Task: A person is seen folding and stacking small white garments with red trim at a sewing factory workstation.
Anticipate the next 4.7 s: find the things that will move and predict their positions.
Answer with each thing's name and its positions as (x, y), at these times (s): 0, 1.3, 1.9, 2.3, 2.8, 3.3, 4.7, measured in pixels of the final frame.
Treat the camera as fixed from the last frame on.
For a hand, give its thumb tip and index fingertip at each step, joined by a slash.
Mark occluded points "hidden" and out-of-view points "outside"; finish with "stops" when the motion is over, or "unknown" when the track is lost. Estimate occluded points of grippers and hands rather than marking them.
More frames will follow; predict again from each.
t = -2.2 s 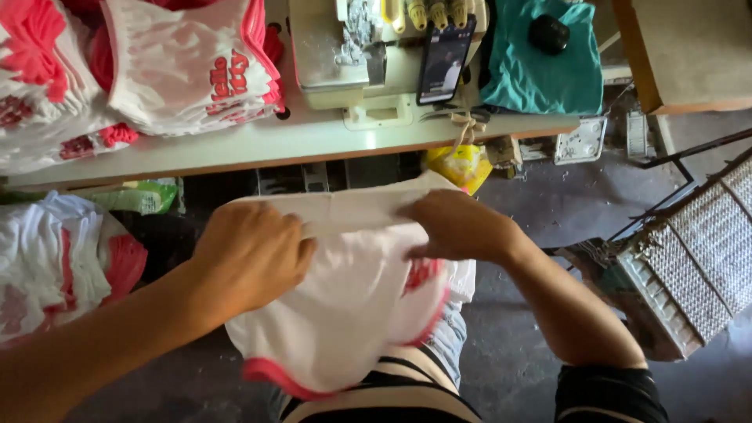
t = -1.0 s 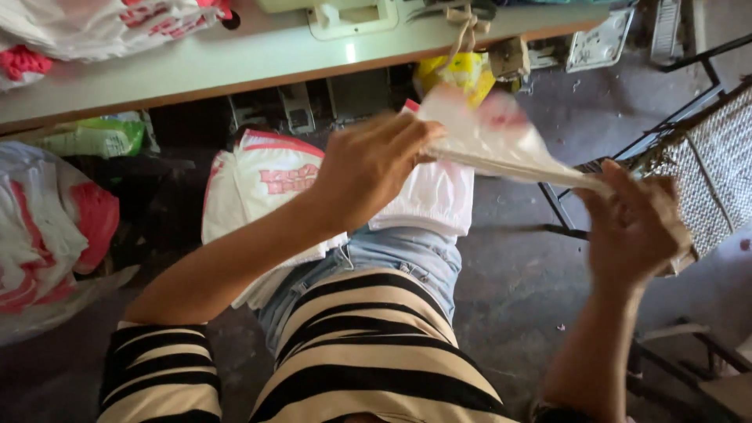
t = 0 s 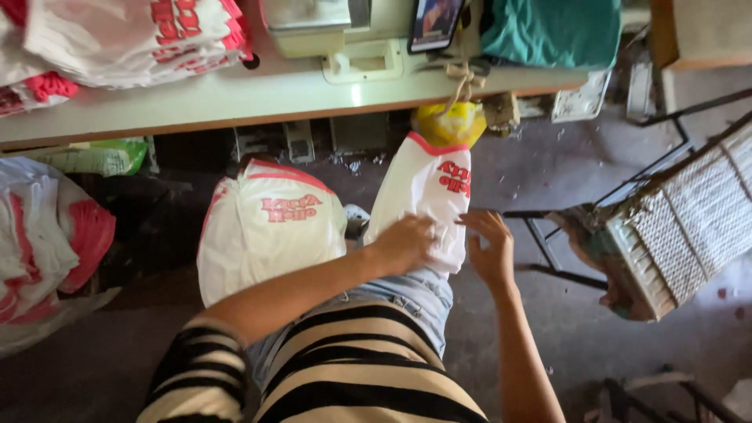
white shorts with red trim: (270, 233) (270, 219) (263, 205) (340, 240) (330, 163) (413, 267) (451, 173)
left hand: (433, 257)/(434, 243) (273, 295)/(268, 289) (225, 197)/(231, 187) (371, 231)/(377, 244) (277, 213)/(254, 206) (355, 231)/(311, 232) (393, 233)/(394, 234)
right hand: (475, 240)/(454, 224) (294, 272)/(284, 263) (312, 183)/(297, 180) (374, 206)/(375, 203) (407, 214)/(394, 177) (409, 223)/(386, 199) (483, 248)/(483, 246)

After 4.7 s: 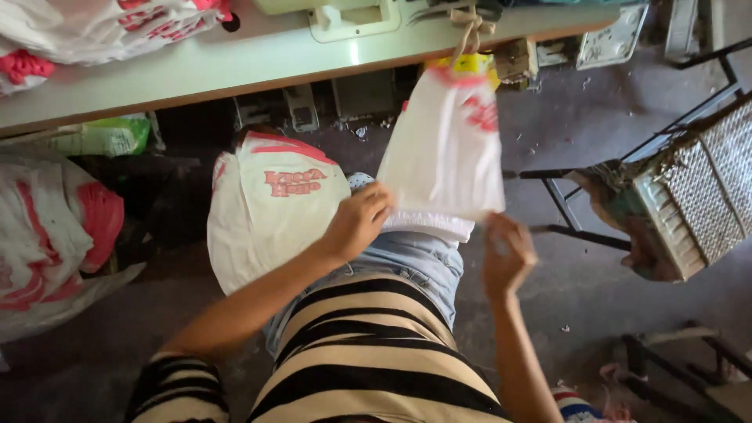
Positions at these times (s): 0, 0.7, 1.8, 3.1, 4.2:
white shorts with red trim: (447, 147) (422, 179) stops
white shorts with red trim: (277, 209) (277, 209) (261, 185) (289, 279) (495, 115)
left hand: (393, 210)/(393, 211) (298, 258)/(290, 248) (189, 208)/(220, 161) (266, 263)/(215, 273) (423, 154)/(424, 147)
right hand: (490, 222)/(489, 220) (433, 194)/(434, 188) (297, 175)/(288, 143) (319, 222)/(313, 248) (580, 176)/(588, 179)

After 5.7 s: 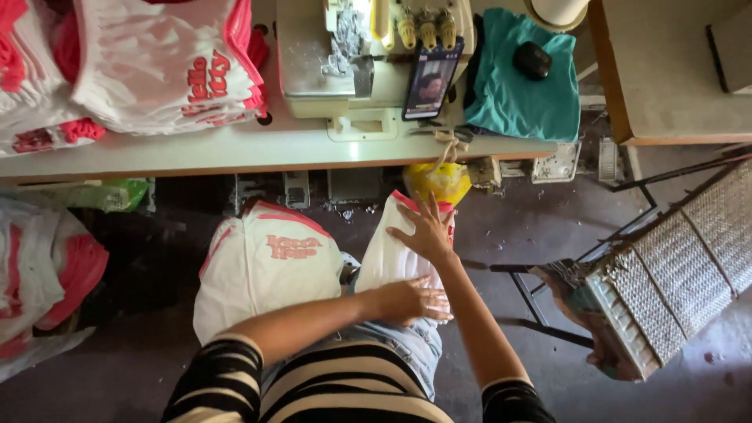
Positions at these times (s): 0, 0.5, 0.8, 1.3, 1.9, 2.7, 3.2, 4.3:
white shorts with red trim: (270, 268) (270, 268) (271, 266) (269, 264) (251, 236) (286, 252) (290, 329) (473, 216)
left hand: (415, 312)/(448, 317) (271, 345)/(261, 323) (265, 335)/(262, 325) (257, 328)/(260, 320) (228, 249)/(252, 224) (252, 271)/(223, 268) (305, 269)/(274, 275) (410, 233)/(418, 226)
right hand: (388, 229)/(396, 207) (296, 306)/(285, 298) (277, 333)/(275, 319) (277, 315)/(275, 315) (296, 227)/(294, 215) (380, 269)/(371, 236) (363, 260)/(338, 247) (547, 256)/(554, 255)

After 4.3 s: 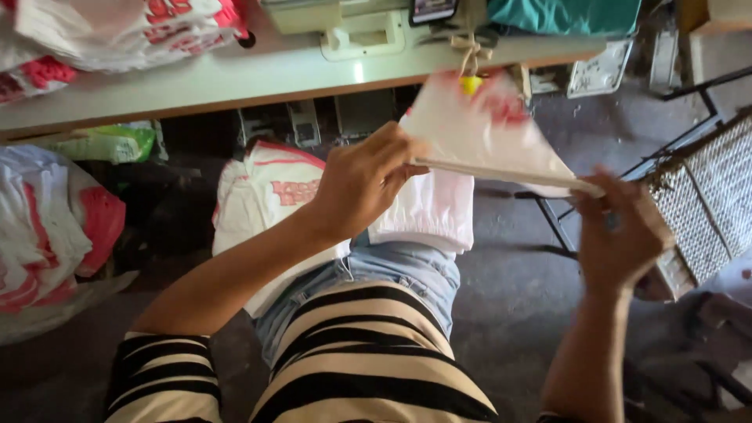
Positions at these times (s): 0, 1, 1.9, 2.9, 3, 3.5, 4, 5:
white shorts with red trim: (488, 135) (424, 182) (424, 182) (424, 182) (424, 182) (424, 182) (424, 182) hidden
white shorts with red trim: (268, 202) (261, 214) (301, 280) (268, 273) (272, 304) (419, 246) (519, 152) (421, 190)
left hand: (415, 162)/(422, 154) (280, 289)/(273, 282) (240, 224)/(263, 203) (257, 236)/(238, 239) (277, 239)/(243, 239) (309, 254)/(306, 247) (437, 156)/(449, 141) (433, 239)/(439, 216)
right hand: (580, 179)/(589, 177) (321, 235)/(308, 231) (340, 206)/(326, 175) (353, 219)/(328, 200) (381, 211)/(394, 241) (568, 266)/(541, 247) (609, 186)/(621, 186) (479, 217)/(475, 214)

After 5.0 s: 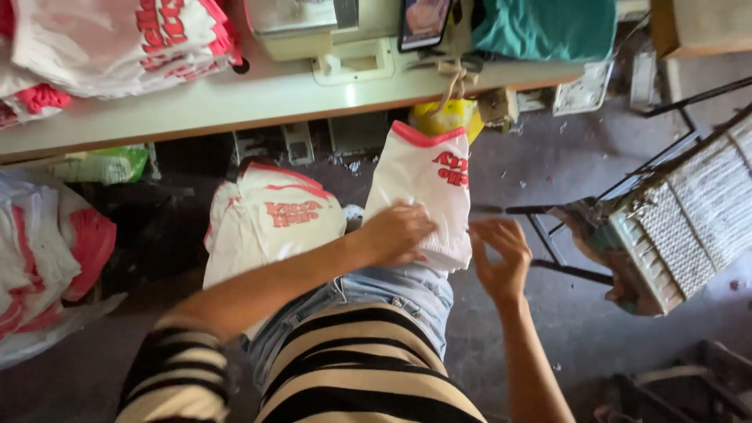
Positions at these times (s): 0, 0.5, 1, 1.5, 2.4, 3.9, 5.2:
white shorts with red trim: (274, 229) (274, 229) (274, 229) (274, 229) (244, 247) (184, 301) (405, 386)
left hand: (425, 256)/(430, 233) (432, 260)/(466, 262) (429, 261)/(460, 267) (363, 267)/(367, 272) (246, 274)/(230, 245) (208, 228)/(182, 239) (374, 250)/(356, 257)
right hand: (469, 234)/(465, 231) (377, 174)/(387, 143) (380, 182)/(389, 151) (371, 182)/(369, 167) (265, 252)/(260, 248) (361, 229)/(336, 181) (586, 279)/(578, 256)

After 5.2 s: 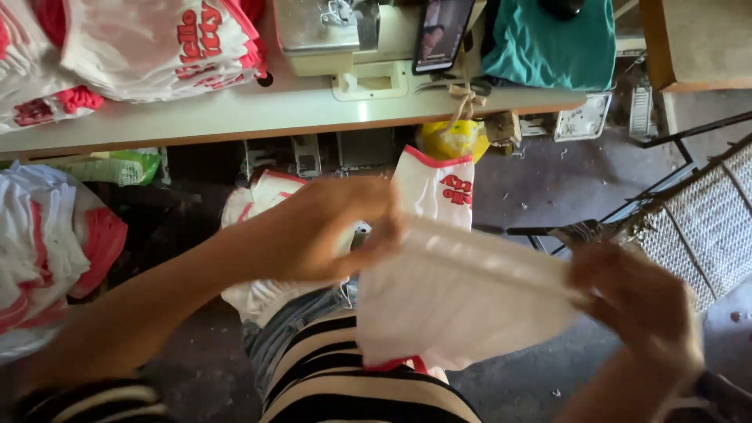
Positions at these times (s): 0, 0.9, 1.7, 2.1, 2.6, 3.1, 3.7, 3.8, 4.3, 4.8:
white shorts with red trim: (452, 294) (435, 189) (416, 224) stops
white shorts with red trim: (268, 229) (268, 229) (268, 229) (268, 229) (271, 234) (275, 210) (307, 114) (225, 159) (277, 290) (382, 218)
left hand: (392, 242)/(376, 247) (380, 255)/(382, 256) (345, 273)/(347, 255) (298, 296)/(289, 280) (273, 278)/(271, 275) (234, 211)/(250, 180) (242, 232)/(218, 235) (225, 232)/(188, 233) (282, 269)/(249, 272) (302, 263)/(302, 266)
right hand: (587, 287)/(579, 264) (474, 284)/(466, 269) (384, 188)/(383, 176) (307, 283)/(299, 264) (290, 273)/(288, 263) (302, 203)/(299, 189) (356, 176)/(347, 151) (343, 203)/(331, 174) (341, 248)/(295, 222) (558, 248)/(512, 244)

